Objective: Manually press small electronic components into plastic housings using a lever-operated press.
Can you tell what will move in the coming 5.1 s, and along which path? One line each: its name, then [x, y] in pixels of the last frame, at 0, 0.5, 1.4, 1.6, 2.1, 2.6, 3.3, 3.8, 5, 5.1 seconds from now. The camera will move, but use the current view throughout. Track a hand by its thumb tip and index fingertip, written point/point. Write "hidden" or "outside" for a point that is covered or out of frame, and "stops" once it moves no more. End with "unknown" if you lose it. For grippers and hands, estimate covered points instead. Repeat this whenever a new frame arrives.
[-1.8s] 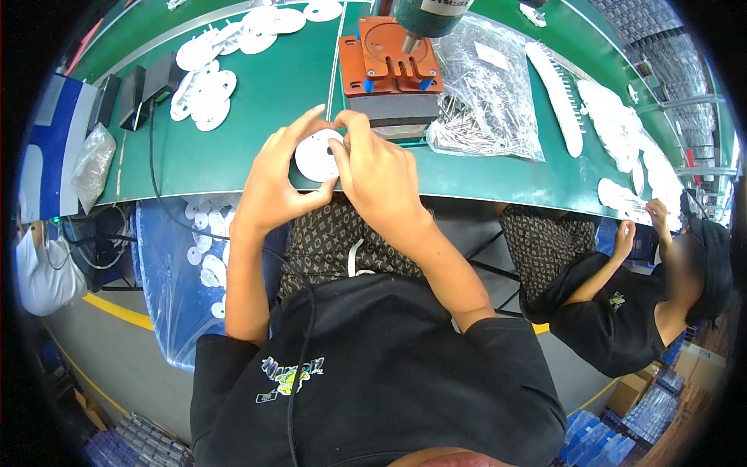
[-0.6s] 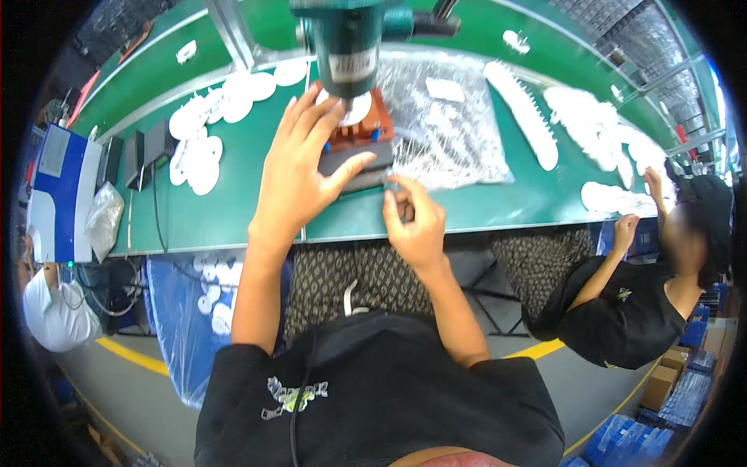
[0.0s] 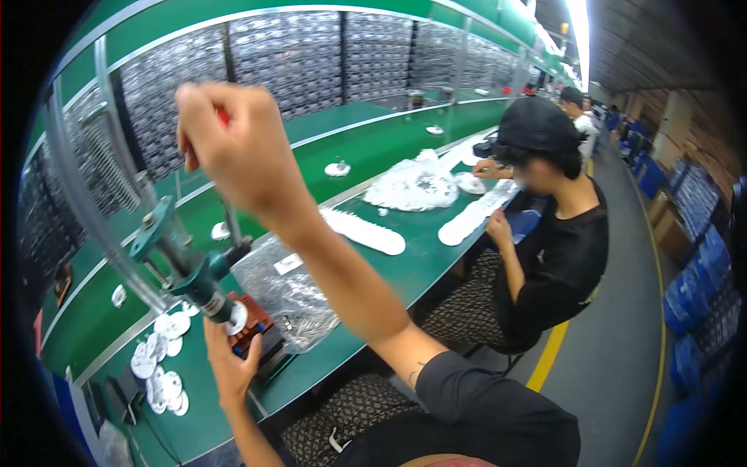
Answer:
white plastic disc housing: [236, 318] [226, 324] [420, 252] [412, 248] [402, 247] stops
white plastic disc housing: hidden hidden hidden hidden [174, 340] [227, 386] [245, 390] [258, 391] [251, 401] [245, 399]
press lever with red knob: [228, 198] [242, 278] [234, 243] [232, 236] stops
thin metal pin: hidden hidden hidden hidden hidden hidden [303, 316] [276, 379] hidden hidden
left hand: [253, 343]/[224, 313] [239, 338]/[217, 321] [205, 360]/[195, 347] [178, 338]/[167, 323] [180, 329]/[170, 321] [210, 386]/[209, 384] [254, 405]/[243, 390] [268, 408]/[253, 391] [257, 414]/[243, 397] [257, 412]/[242, 395]
right hand: [183, 107]/[189, 162] [279, 285]/[273, 269] [410, 264]/[420, 248] [402, 255]/[412, 241] [393, 252]/[403, 237] [327, 325]/[325, 314] [313, 317]/[308, 314] [281, 365]/[277, 360] [260, 411]/[254, 399] [282, 399]/[275, 386]

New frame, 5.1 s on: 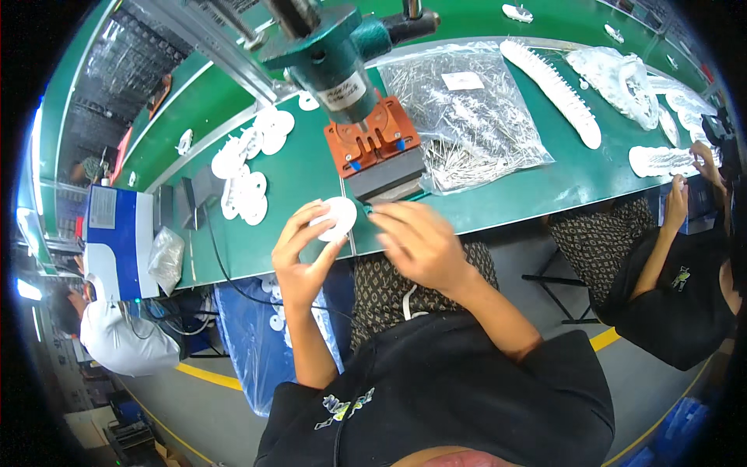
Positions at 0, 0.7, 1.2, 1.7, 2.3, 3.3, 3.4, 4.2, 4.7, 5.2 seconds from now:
white plastic disc housing: [335, 218] [369, 120] [373, 122] [372, 127] [501, 216] [596, 144] stops
white plastic disc housing: hidden hidden hidden hidden hidden [285, 146] [285, 145] [315, 204] [322, 218] [339, 212]
press lever with red knob: [412, 7] [412, 7] [467, 46] outside stops
left hand: [343, 240]/[334, 214] [391, 142]/[366, 103] [391, 151]/[372, 107] [380, 148]/[358, 122] [387, 220]/[391, 214] [286, 138]/[288, 128] [286, 139]/[287, 128] [310, 212]/[299, 185] [325, 242]/[309, 203] [346, 241]/[331, 207]
right hand: [381, 236]/[380, 218] [450, 83]/[460, 48] [597, 81]/[530, 100] [484, 82]/outside [472, 230]/[500, 213] [579, 138]/[597, 139] [579, 137]/[597, 139] [463, 167]/[461, 154] [468, 162]/[465, 151] [484, 148]/[478, 146]

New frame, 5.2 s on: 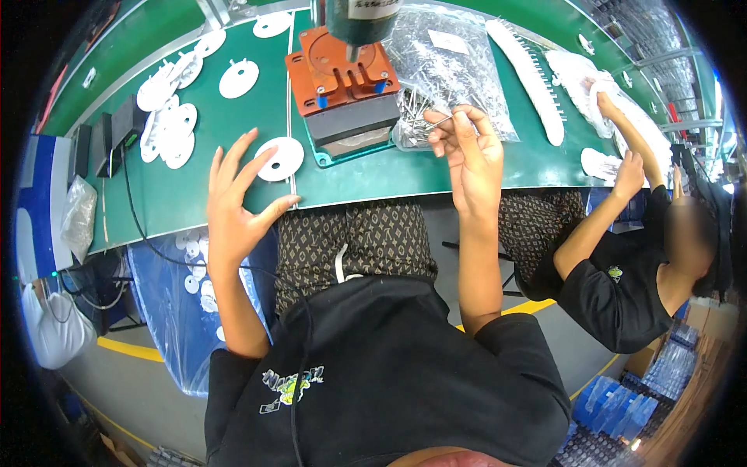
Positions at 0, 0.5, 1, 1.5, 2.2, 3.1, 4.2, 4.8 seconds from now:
white plastic disc housing: [279, 159] [326, 172] [331, 171] [334, 170] [348, 64] [347, 54] [557, 144] [555, 140]
thin metal pin: [438, 124] [351, 193] [347, 195] hidden hidden hidden hidden hidden
left hand: [283, 192]/[271, 151] [337, 202]/[326, 173] [340, 201]/[330, 174] [341, 199]/[331, 166] [360, 97]/[332, 59] [348, 89]/[331, 34] [236, 87]/[224, 57] [216, 84]/[218, 79]
right hand: [460, 113]/[451, 110] [365, 190]/[357, 177] [354, 194]/[352, 184] [354, 214]/[356, 167] [490, 101]/[532, 70] unknown

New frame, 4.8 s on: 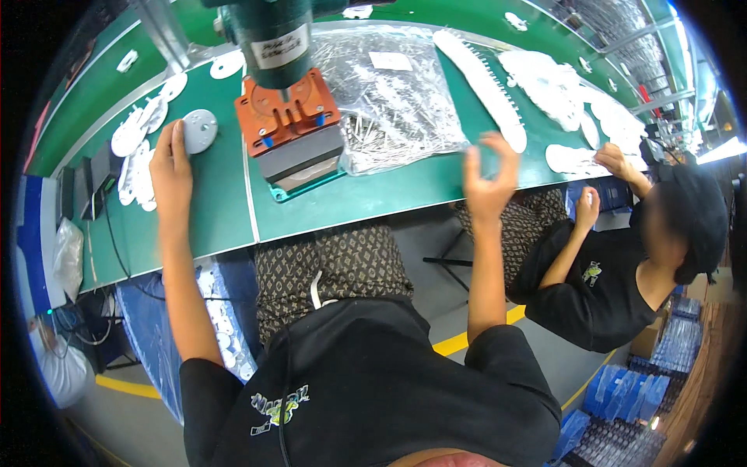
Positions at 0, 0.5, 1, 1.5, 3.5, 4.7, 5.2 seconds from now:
white plastic disc housing: [198, 131] [235, 187] [252, 204] [262, 209] [286, 92] [519, 147] [511, 140]
white plastic disc housing: hidden hidden hidden hidden hidden [143, 173] [138, 158]
thin metal pin: hidden hidden [366, 159] [287, 209] hidden hidden hidden
left hand: [180, 131]/[182, 126] [251, 189]/[222, 160] [276, 213]/[249, 175] [281, 222]/[263, 182] [309, 126]/[282, 88] [144, 174]/[127, 160] [129, 161]/[125, 159]
right hand: [467, 146]/[485, 137] [389, 153]/[382, 144] [369, 165]/[370, 154] [295, 205]/[295, 195] unknown

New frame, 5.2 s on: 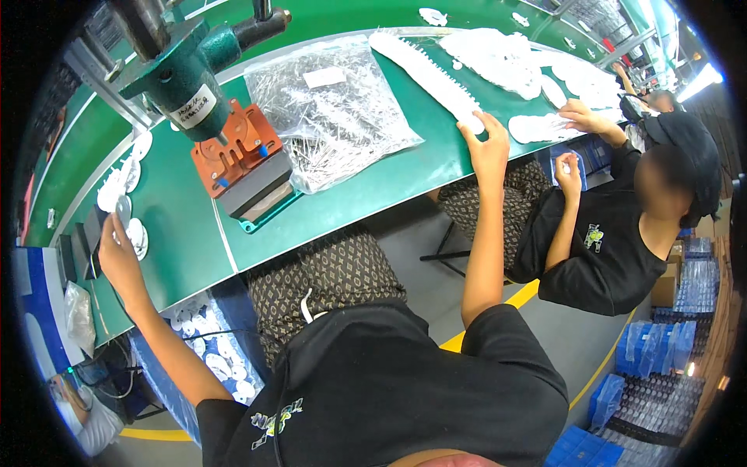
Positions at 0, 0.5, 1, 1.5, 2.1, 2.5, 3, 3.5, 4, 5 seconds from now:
white plastic disc housing: [123, 212] [214, 238] [218, 238] [221, 240] [227, 244] [228, 244] [209, 228] [249, 170] [226, 134] [241, 144]
press lever with red knob: [263, 8] [263, 8] [263, 8] [263, 8] [263, 8] [263, 8] [263, 8] [263, 8] [263, 8] [369, 110]
thin metal pin: hidden hidden hidden [351, 137] [245, 236] [242, 238] hidden hidden hidden hidden
left hand: [115, 217]/[111, 215] [203, 218]/[205, 220] [239, 251]/[212, 215] [245, 251]/[214, 216] [246, 260]/[226, 216] [247, 260]/[228, 215] [235, 243]/[223, 228] [258, 186]/[247, 167] [246, 166]/[229, 143] [265, 164]/[233, 116]
right hand: [461, 125]/[476, 112] [342, 172]/[339, 159] [330, 160]/[326, 153] [362, 121]/[355, 123] [256, 224]/[248, 217] [253, 236]/[242, 229] [328, 206]/[321, 197] [313, 216]/[304, 211] [312, 216]/[304, 212] [489, 256]/[417, 242]

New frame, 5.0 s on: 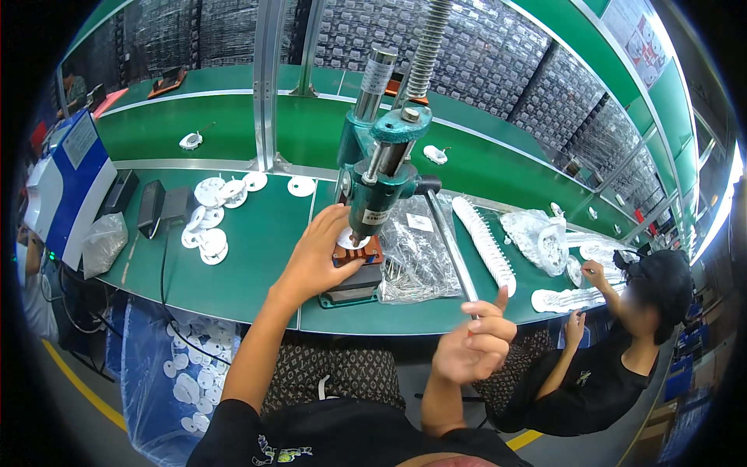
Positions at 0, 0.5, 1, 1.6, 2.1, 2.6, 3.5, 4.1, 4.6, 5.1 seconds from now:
white plastic disc housing: [353, 238] [319, 281] [506, 296] [507, 286] stops
white plastic disc housing: [301, 186] [301, 186] hidden hidden [267, 235] [274, 268] [302, 297] [318, 289] [355, 230] [352, 233]
press lever with red knob: [455, 257] [443, 150] [443, 150] [443, 150] [443, 150] [443, 150] [443, 150] [443, 150] [443, 150] [466, 131]
thin metal pin: hidden hidden hidden hidden hidden [408, 269] [305, 305] hidden hidden hidden
left hand: [358, 261]/[354, 214] [331, 296]/[326, 264] [283, 199]/[285, 198] [279, 192]/[279, 179] [257, 212]/[263, 231] [269, 271]/[261, 253] [305, 319]/[296, 291] [324, 316]/[311, 281] [367, 261]/[344, 220] [362, 258]/[356, 213]
right hand: [507, 355]/[464, 343] [379, 282]/[419, 250] [488, 295]/[512, 290] [497, 289]/[512, 278] [403, 286]/[407, 276] [412, 269]/[413, 265] [314, 307]/[314, 301] [372, 311]/[372, 302] [373, 309]/[373, 301] [523, 62]/[506, 51]

